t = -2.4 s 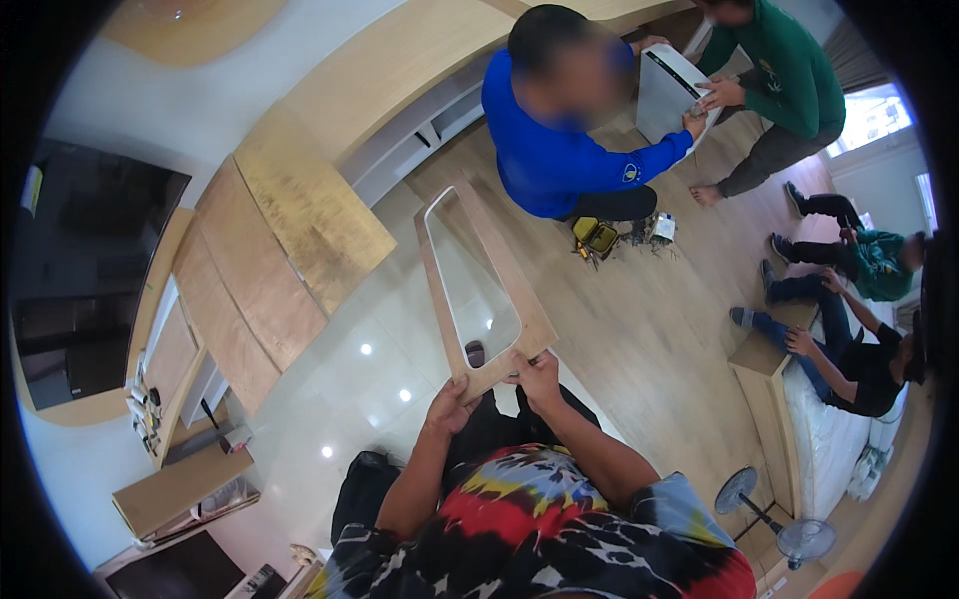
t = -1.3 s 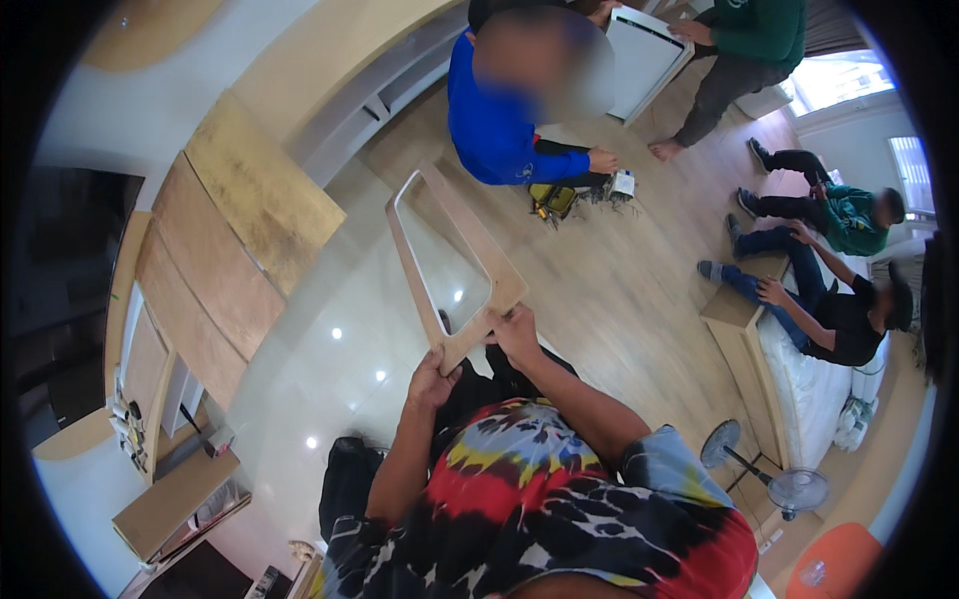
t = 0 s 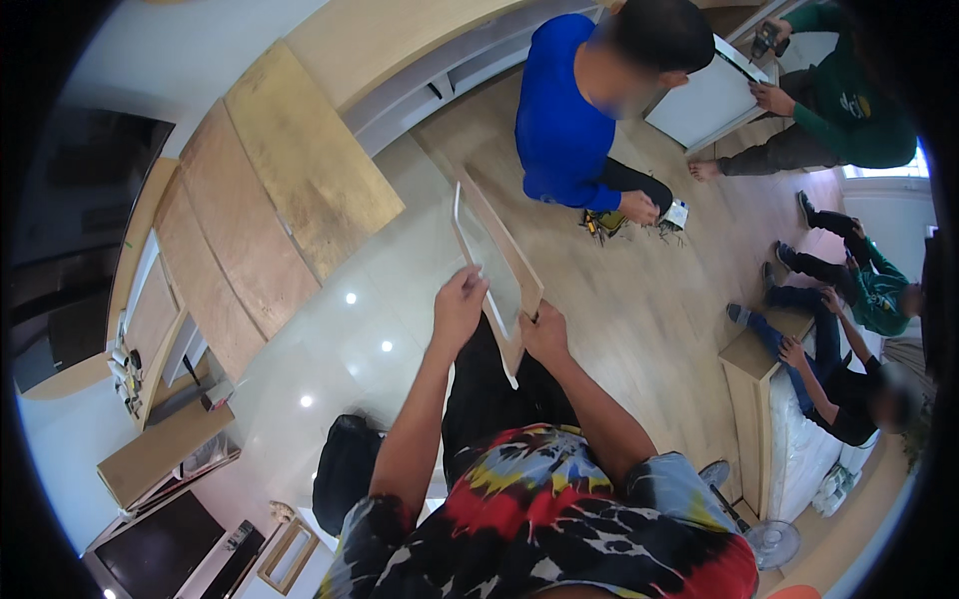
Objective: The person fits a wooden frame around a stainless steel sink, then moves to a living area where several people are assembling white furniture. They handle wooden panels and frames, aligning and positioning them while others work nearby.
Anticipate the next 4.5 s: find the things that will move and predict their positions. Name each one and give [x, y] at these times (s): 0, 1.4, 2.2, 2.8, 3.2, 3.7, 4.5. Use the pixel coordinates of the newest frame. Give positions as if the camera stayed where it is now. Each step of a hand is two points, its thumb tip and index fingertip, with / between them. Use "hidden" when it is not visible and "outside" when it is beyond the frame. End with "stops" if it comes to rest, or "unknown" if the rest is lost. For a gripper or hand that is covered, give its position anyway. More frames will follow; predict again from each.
wooden frame with white-edged cutout and drilled holes: [496, 273] [529, 237] [490, 200] [468, 162] [436, 113] [395, 117] hidden
left hand: [482, 282]/[477, 267] [455, 383]/[451, 373] [467, 383]/[450, 375] [460, 375]/[435, 369] [446, 370]/[427, 367] [438, 364]/[424, 363] [479, 387]/[461, 386]
right hand: [522, 314]/[529, 307] [571, 367]/[574, 362] [524, 311]/[528, 298] [491, 267]/[501, 255] [433, 183]/[435, 177] [379, 186]/[377, 186] [542, 359]/[546, 349]

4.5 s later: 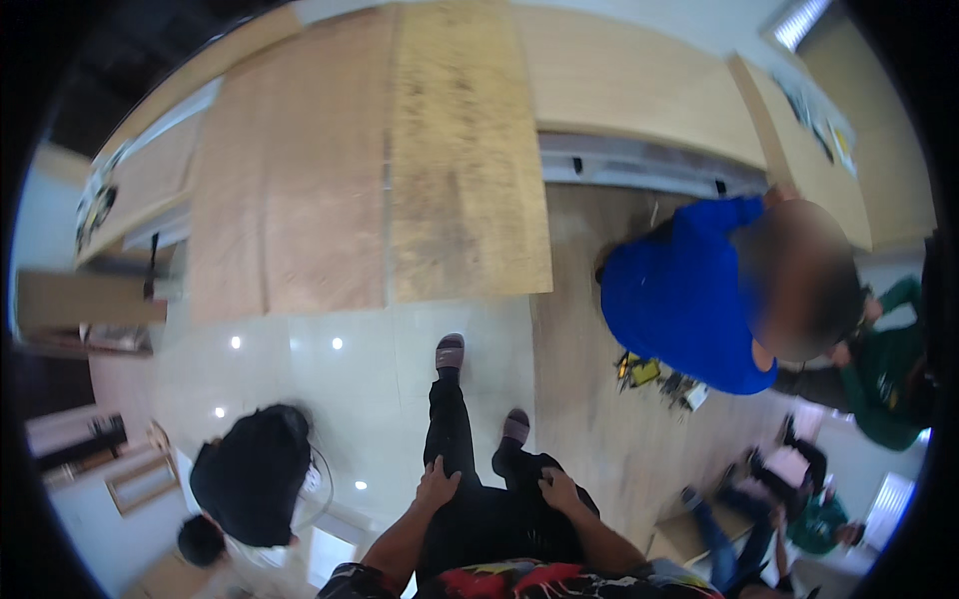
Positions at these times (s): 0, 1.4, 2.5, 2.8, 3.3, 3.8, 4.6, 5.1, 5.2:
solid plywood panel: [154, 171] [154, 171] [154, 171] [154, 171] [166, 170] [130, 170] [64, 184] [53, 240] [52, 270]
left hand: [459, 474]/[436, 459] [314, 518]/[318, 514] [220, 457]/[224, 456] [149, 348]/[151, 343] [124, 201]/[117, 194] [132, 196]/[130, 183] [126, 194]/[126, 182] [127, 194]/[126, 188] [133, 215]/[139, 214]
right hand: [537, 478]/[543, 470] [366, 424]/[369, 406] [204, 275]/[214, 269] [221, 177]/[240, 165] [249, 168]/[264, 170] [204, 157]/[217, 176] [78, 223]/[95, 228] [38, 331]/[54, 335] [38, 375]/[54, 379]

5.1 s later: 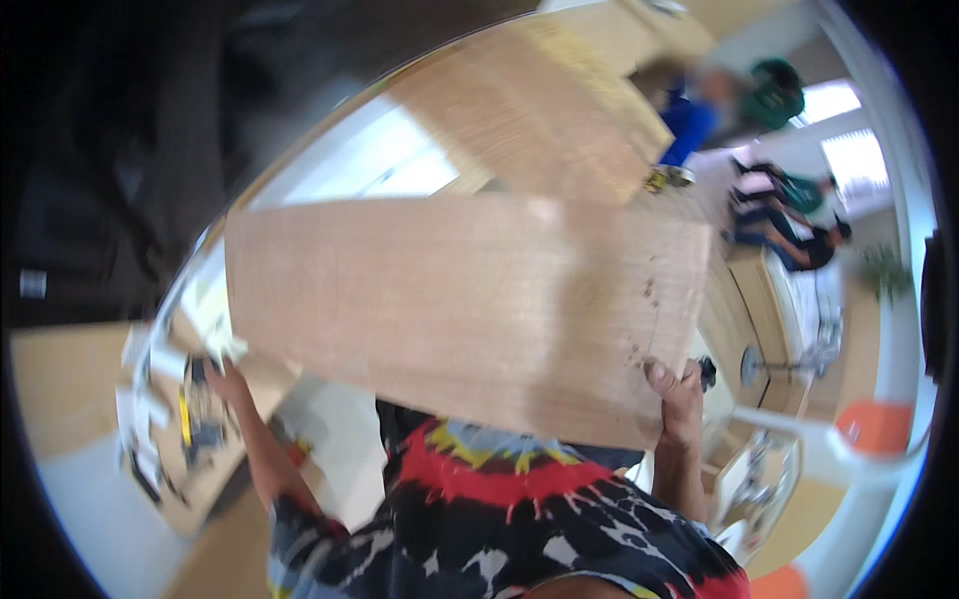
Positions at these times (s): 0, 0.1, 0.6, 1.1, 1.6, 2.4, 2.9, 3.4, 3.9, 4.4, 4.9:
solid plywood panel: [472, 311] [545, 332] [705, 377] [759, 325] [727, 254] [695, 184] [660, 138] [621, 114] [620, 105] [661, 105] [661, 105]
left hand: [225, 358]/[211, 357] [274, 361]/[273, 357] [454, 353]/[446, 346] [474, 325]/[463, 319] [578, 282]/[565, 276] [612, 316]/[610, 323] [630, 298]/[629, 299] [703, 282]/[695, 288] [712, 257]/[705, 266] [693, 255]/[684, 262] [680, 311]/[670, 315]
right hand: [653, 370]/[638, 355] [688, 406]/[675, 387] [727, 490]/[719, 481] [750, 376]/[747, 373] [722, 286]/[724, 282] [699, 191]/[698, 190] [664, 142]/[663, 141] [631, 112]/[625, 111] [627, 95]/[619, 93] [660, 132]/[654, 129] [691, 226]/[686, 226]

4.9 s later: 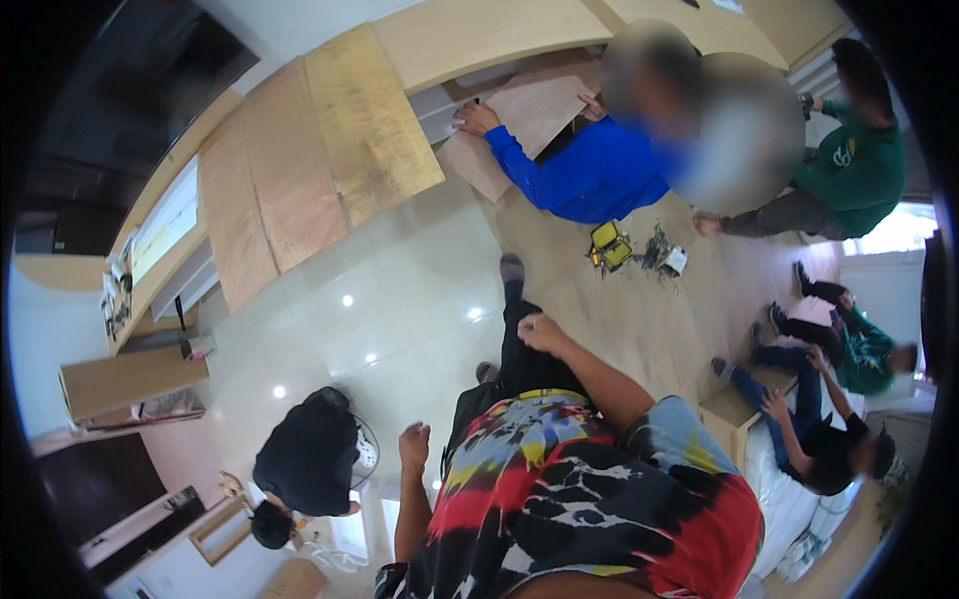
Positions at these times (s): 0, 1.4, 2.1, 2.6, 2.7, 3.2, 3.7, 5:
wooden frame with white-edged cutout: [222, 529] [222, 529] [222, 529] [222, 529] [222, 529] [222, 529] [222, 529] [183, 530]
left hand: [427, 429]/[422, 425] [458, 502]/[468, 498] [370, 448]/[379, 450] [270, 436]/[280, 433] [262, 440]/[272, 437] [214, 460]/[220, 458] [191, 520]/[195, 518] [172, 547]/[177, 548]
right hand: [517, 332]/[519, 329] [460, 388]/[460, 378] [260, 359]/[258, 353] [200, 380]/[202, 376] [205, 357]/[205, 351] [180, 354]/[184, 349] [147, 405]/[149, 401] [184, 479]/[192, 471]

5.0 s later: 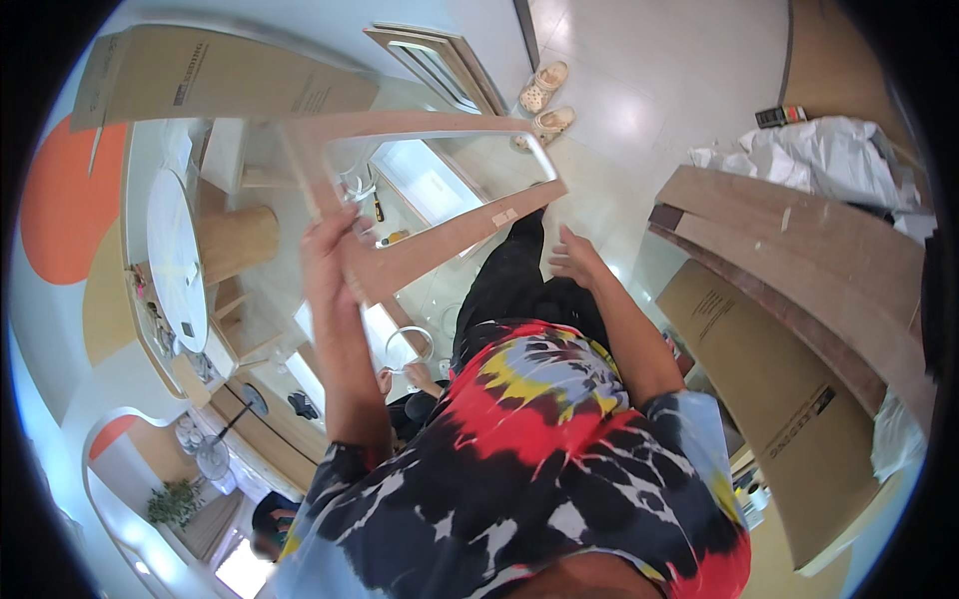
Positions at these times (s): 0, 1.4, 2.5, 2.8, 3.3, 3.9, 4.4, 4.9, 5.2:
wooden frame with white-edged cutout: [427, 187] [406, 151] [391, 158] [395, 179] [395, 179] [386, 164] [394, 104] [439, 70] [436, 65]
oak-faced wooden frame with white-edged cutout: [437, 72] [437, 72] [406, 130] [398, 152] [398, 159] [401, 131] [511, 118] [665, 150] [682, 114]
left hand: [349, 212]/[350, 196] [417, 150]/[417, 153] [407, 152]/[398, 161] [393, 185]/[387, 186] [391, 199]/[386, 198] [396, 173]/[397, 176] [414, 101]/[415, 111] [435, 64]/[430, 81] [513, 144]/[515, 150]
right hand: [558, 226]/[557, 241] [522, 119]/[529, 112] [483, 164]/[480, 158] [510, 172]/[510, 168] [462, 165]/[464, 164] [372, 154]/[395, 149] [553, 146]/[550, 136] [742, 209]/[737, 194] [720, 186]/[710, 187]

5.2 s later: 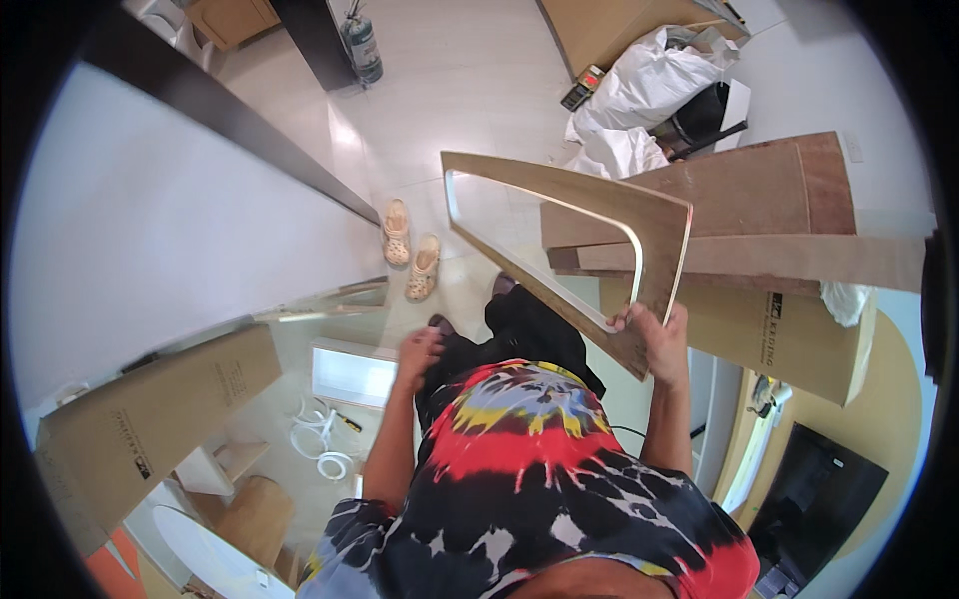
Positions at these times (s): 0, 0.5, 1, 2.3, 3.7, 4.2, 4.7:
oak-faced wooden frame with white-edged cutout: [562, 252] [582, 44] outside outside outside outside outside
left hand: [432, 331]/[435, 330] [474, 113]/[479, 143] outside outside outside outside outside
right hand: [630, 305]/[621, 305] [640, 129]/[628, 138] [639, 1]/[635, 6] [697, 9]/[703, 21] unknown

